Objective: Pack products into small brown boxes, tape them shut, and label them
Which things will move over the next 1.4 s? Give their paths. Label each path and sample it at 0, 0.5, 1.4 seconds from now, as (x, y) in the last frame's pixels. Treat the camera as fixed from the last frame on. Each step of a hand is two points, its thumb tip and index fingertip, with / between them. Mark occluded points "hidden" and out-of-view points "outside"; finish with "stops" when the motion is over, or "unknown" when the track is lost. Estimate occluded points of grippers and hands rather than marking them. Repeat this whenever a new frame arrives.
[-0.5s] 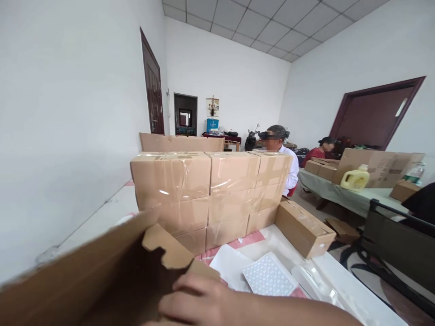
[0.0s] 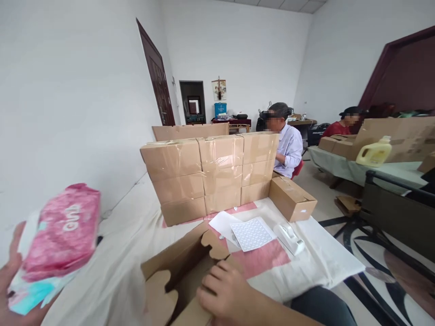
small brown cardboard box: (187, 281) (200, 300) (197, 287)
pink and white wipes pack: hidden (174, 304) (195, 285)
right hand: (202, 303)/(203, 297) (218, 299)/(211, 292) (216, 307)/(217, 296)

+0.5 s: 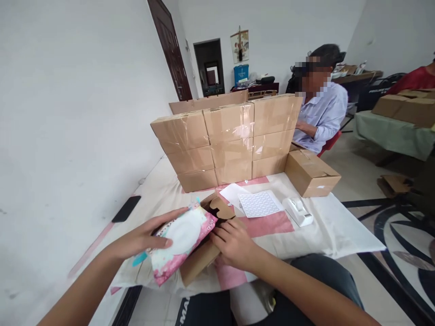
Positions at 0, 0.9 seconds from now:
pink and white wipes pack: (180, 240) (200, 233)
left hand: (173, 241)/(184, 209) (205, 223)/(215, 211)

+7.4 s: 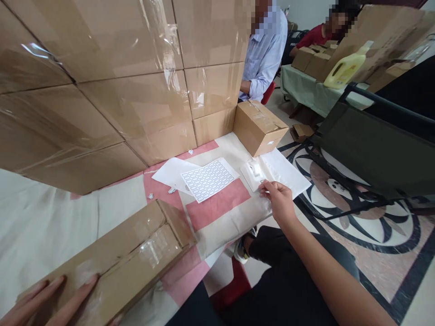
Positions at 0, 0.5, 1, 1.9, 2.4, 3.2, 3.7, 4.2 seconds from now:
small brown cardboard box: hidden hidden (119, 269) (131, 266) (126, 275) outside outside (89, 318)
right hand: (263, 181)/(273, 196) (262, 183)/(266, 194) (262, 185)/(264, 195) (262, 188)/(261, 194) (210, 247)/(233, 259) outside (141, 302)/(177, 282) (124, 263)/(114, 237)

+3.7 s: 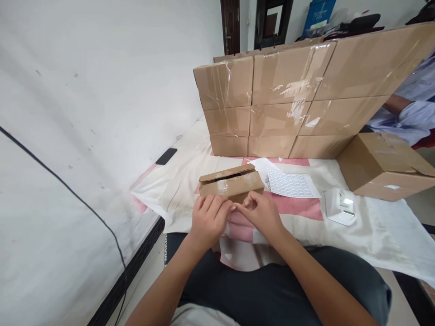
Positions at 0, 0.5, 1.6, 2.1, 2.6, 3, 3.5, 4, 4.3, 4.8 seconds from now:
small brown cardboard box: (231, 184) (225, 189) (228, 189) (229, 188) (227, 183) (224, 174) stops
sheet of label stickers: (293, 185) (293, 185) (293, 185) (293, 185) (285, 183) (286, 190) (274, 188) stops
left hand: (231, 207)/(232, 209) (210, 183)/(210, 188) (224, 185)/(222, 174) (225, 205)/(224, 172) (213, 192)/(221, 177) (313, 232)/(322, 230) (290, 191)/(289, 182) (291, 187)/(284, 183) (287, 186)/(283, 186) (284, 186)/(283, 187)
right hand: (234, 203)/(250, 210) (233, 186)/(232, 175) (236, 187)/(233, 177) (236, 187)/(234, 178) (297, 170)/(290, 168) (304, 185)/(313, 174) (294, 176)/(304, 185) (292, 185)/(294, 194) (292, 186)/(292, 194) (292, 186)/(297, 196)

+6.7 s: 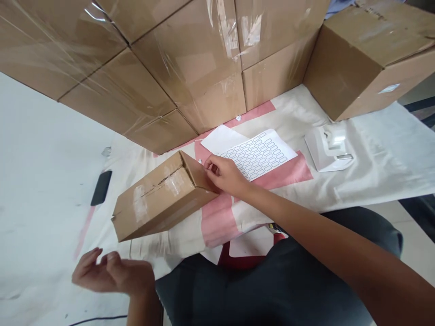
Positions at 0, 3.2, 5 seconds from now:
small brown cardboard box: (163, 196) (329, 43) hidden
left hand: (118, 251)/(103, 253) (142, 207)/(152, 209) (100, 123)/(97, 127)
right hand: (210, 172)/(207, 172) (320, 56)/outside unknown

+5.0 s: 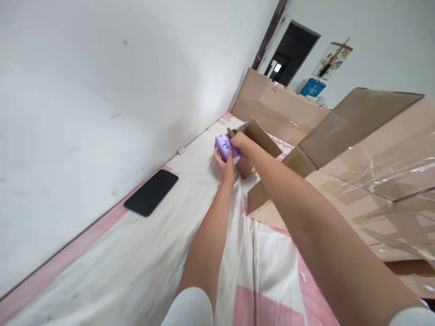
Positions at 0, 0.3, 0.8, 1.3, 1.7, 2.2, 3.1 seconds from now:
small brown cardboard box: hidden (252, 129) outside outside outside outside outside
purple tissue pack: (226, 149) (169, 110) hidden outside outside outside outside
left hand: (230, 149)/(218, 143) (201, 145)/(66, 102) unknown

